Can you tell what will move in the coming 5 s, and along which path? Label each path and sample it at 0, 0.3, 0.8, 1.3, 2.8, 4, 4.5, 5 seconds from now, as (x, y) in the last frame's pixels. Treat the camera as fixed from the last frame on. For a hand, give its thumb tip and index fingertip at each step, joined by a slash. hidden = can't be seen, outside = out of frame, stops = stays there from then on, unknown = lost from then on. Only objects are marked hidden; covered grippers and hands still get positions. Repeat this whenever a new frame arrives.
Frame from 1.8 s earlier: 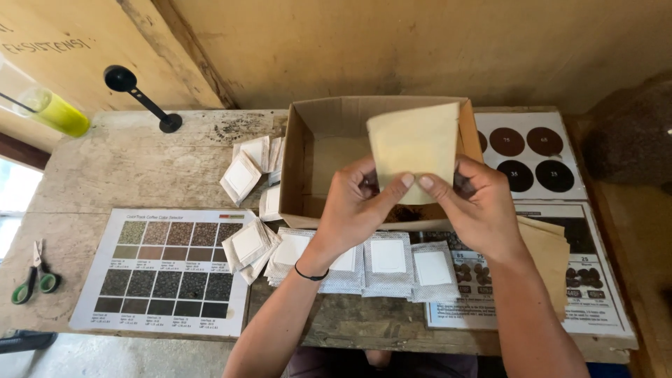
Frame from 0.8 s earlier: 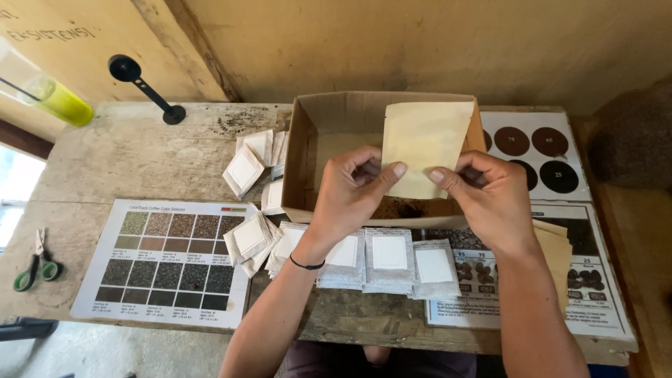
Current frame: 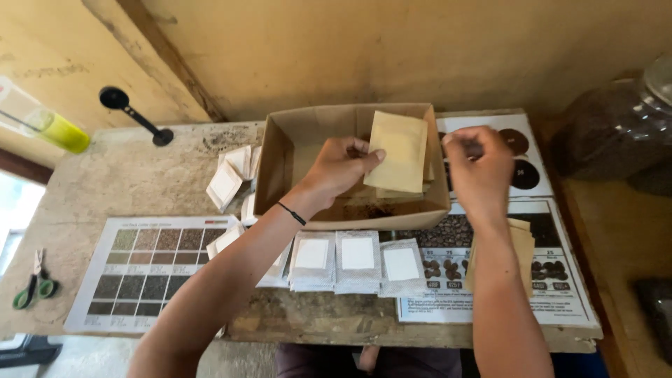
tan kraft paper pouch: (521, 262) (521, 262) (521, 262) (521, 262) (503, 257) (388, 145) (365, 142) (362, 140)
left hand: (383, 155)/(376, 157) (393, 149)/(383, 151) (393, 152)/(375, 151) (390, 150)/(377, 148) (481, 322)/(486, 290) (358, 169)/(360, 177) (327, 166)/(329, 174) (349, 179)/(349, 177)
right hand: (449, 140)/(453, 138) (443, 143)/(441, 139) (441, 146)/(438, 141) (440, 146)/(437, 141) (496, 296)/(496, 272) (414, 116)/(415, 116) (426, 133)/(421, 135) (356, 173)/(345, 156)

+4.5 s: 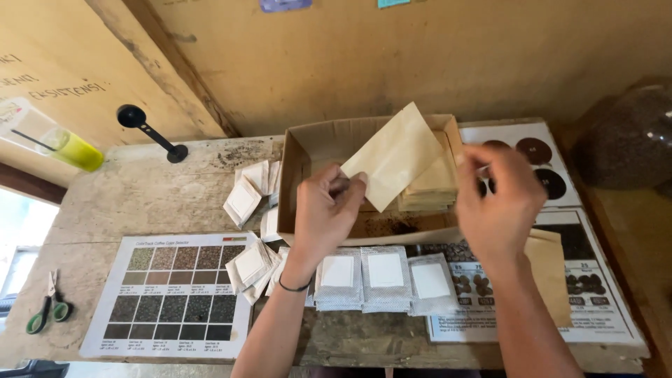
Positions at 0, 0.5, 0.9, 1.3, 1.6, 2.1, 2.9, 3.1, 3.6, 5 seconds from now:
tan kraft paper pouch: (392, 156) (391, 156) (379, 164) (376, 167) (376, 169) (375, 167) (365, 172) (365, 169) (372, 153) (387, 179)
left hand: (359, 183)/(360, 191) (385, 197)/(384, 195) (397, 199)/(396, 187) (392, 199)/(392, 190) (390, 196)/(393, 190) (383, 202)/(382, 199) (377, 210)/(382, 206) (382, 210)/(389, 197) (392, 216)/(384, 198) (341, 176)/(345, 190)
right hand: (465, 149)/(461, 151) (396, 192)/(386, 175) (399, 194)/(392, 179) (401, 194)/(392, 180) (401, 193)/(392, 178) (399, 196)/(389, 183) (406, 193)/(405, 198) (404, 194)/(399, 202) (397, 198)/(389, 188) (433, 179)/(431, 170)

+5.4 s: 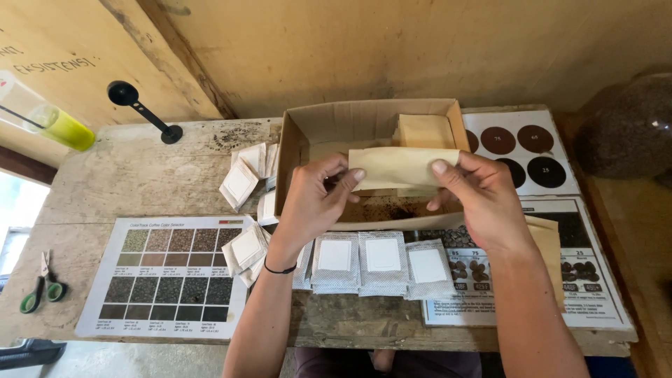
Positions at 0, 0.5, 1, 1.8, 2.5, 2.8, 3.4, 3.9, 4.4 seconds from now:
tan kraft paper pouch: (402, 168) (392, 175) (376, 165) (343, 187) (349, 188) (351, 188) (342, 184) (354, 187) (354, 187)
left hand: (357, 176)/(359, 182) (350, 162)/(356, 161) (322, 137)/(354, 131) (333, 158)/(335, 158) (342, 159)/(349, 169) (341, 158)/(352, 169) (326, 154)/(340, 160) (342, 156)/(352, 161) (341, 156)/(351, 161)
right hand: (442, 168)/(433, 161) (428, 170)/(419, 167) (367, 201)/(366, 174) (312, 260)/(336, 209) (318, 251)/(336, 206) (313, 263)/(339, 213) (331, 287)/(336, 268) (421, 280)/(453, 253) (417, 282)/(446, 256)

